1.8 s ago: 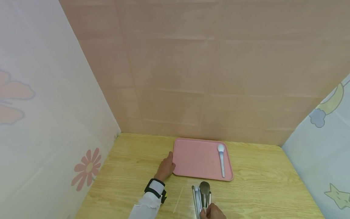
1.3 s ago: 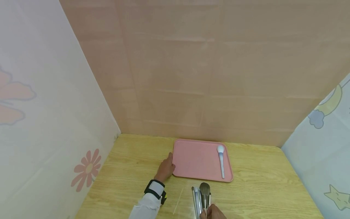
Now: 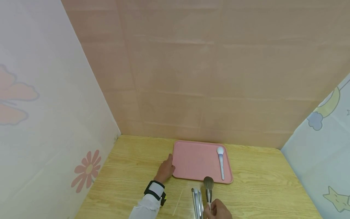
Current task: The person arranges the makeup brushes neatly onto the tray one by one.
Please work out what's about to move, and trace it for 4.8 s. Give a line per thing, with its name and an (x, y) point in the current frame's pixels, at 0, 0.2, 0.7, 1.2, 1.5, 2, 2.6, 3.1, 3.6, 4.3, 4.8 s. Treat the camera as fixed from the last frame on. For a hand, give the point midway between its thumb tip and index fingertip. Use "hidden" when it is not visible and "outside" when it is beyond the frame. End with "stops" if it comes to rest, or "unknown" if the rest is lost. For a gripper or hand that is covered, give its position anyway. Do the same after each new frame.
large makeup brush with dark bristles: hidden (210, 195) (212, 189) (212, 186) (213, 184) (214, 179) (214, 173) (214, 171) (214, 168) (211, 164) (212, 162)

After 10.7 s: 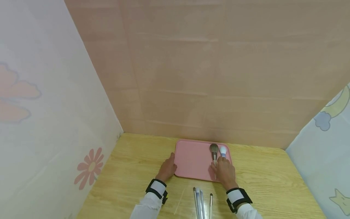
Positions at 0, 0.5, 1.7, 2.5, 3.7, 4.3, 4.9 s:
right hand: (219, 166) (220, 166) (225, 176) (226, 188) (218, 206) (214, 212) (213, 213)

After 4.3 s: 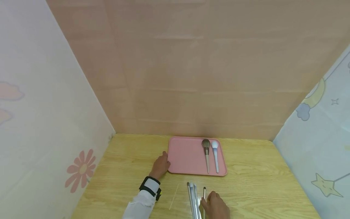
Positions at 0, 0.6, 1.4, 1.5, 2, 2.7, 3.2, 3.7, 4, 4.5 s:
thin white makeup brush with dark tip: (205, 203) (204, 202) (205, 202) (205, 202) (205, 202) (205, 201) (206, 200) (207, 198) (208, 195) (208, 190)
right hand: (209, 204) (208, 205) (208, 207) (208, 207) (209, 208) (208, 208) (208, 205) (210, 201) (212, 196) (212, 192)

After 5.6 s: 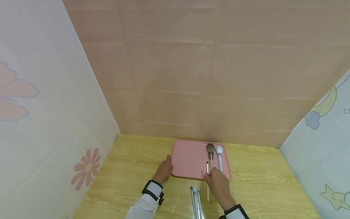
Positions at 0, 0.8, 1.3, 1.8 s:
thin white makeup brush with dark tip: hidden (204, 169) (203, 165) (203, 162)

